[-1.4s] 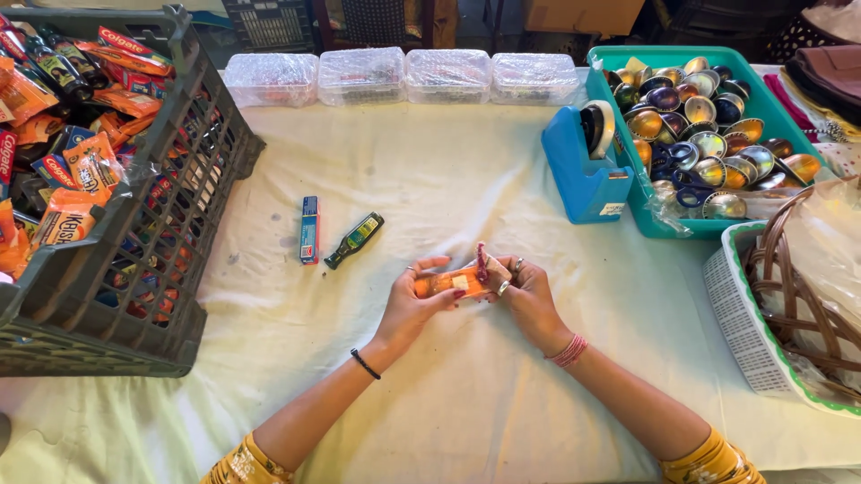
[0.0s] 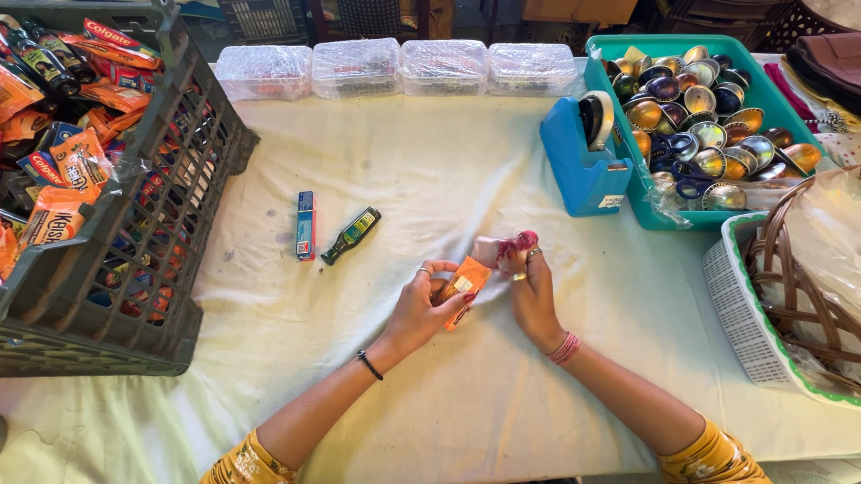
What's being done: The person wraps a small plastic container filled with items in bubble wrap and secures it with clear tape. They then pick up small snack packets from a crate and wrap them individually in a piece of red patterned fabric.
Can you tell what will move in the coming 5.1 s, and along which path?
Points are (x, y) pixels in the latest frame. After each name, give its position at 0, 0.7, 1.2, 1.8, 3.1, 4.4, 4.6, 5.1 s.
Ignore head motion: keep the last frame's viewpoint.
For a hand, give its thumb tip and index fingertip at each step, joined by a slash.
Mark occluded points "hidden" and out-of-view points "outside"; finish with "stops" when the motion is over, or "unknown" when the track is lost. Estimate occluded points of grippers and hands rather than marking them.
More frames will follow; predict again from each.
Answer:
small orange packet: (461, 290) (437, 276) (451, 286) (465, 294) (439, 295) (466, 293) (458, 283) (437, 267)
red patterned cloth: (504, 249) (456, 256) (471, 263) (482, 260) (461, 266) (508, 244) (496, 248) (473, 265)
left hand: (469, 296)/(455, 275) (454, 293)/(461, 262) (456, 304)/(467, 271) (471, 299)/(472, 279) (421, 260)/(461, 257) (462, 287)/(482, 282) (452, 281)/(456, 270) (435, 271)/(415, 248)
right hand: (514, 251)/(499, 252) (478, 307)/(450, 273) (485, 282)/(470, 248) (489, 260)/(481, 265) (478, 296)/(455, 264) (525, 239)/(507, 247) (516, 246)/(503, 256) (487, 270)/(476, 268)

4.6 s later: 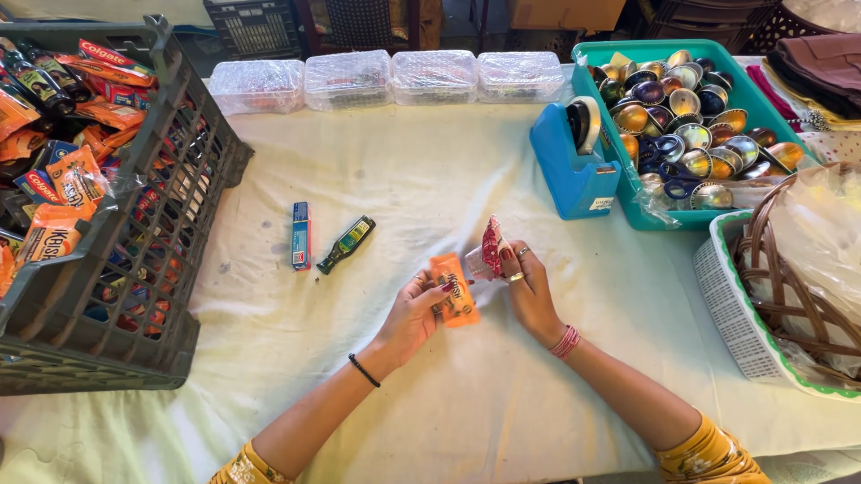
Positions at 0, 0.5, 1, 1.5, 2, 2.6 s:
small orange packet: (452, 289) (431, 274) (428, 278) (467, 299) (441, 297) (443, 332)
red patterned cloth: (488, 253) (466, 271) (465, 273) (489, 266) (453, 282) (452, 319)
left hand: (445, 287)/(449, 276) (429, 278)/(408, 256) (430, 278)/(408, 265) (473, 312)/(469, 285) (450, 293)/(454, 280) (450, 288)/(453, 309)
right hand: (507, 251)/(495, 261) (480, 276)/(469, 273) (475, 281)/(464, 279) (494, 263)/(487, 284) (474, 303)/(453, 268) (460, 307)/(446, 271)

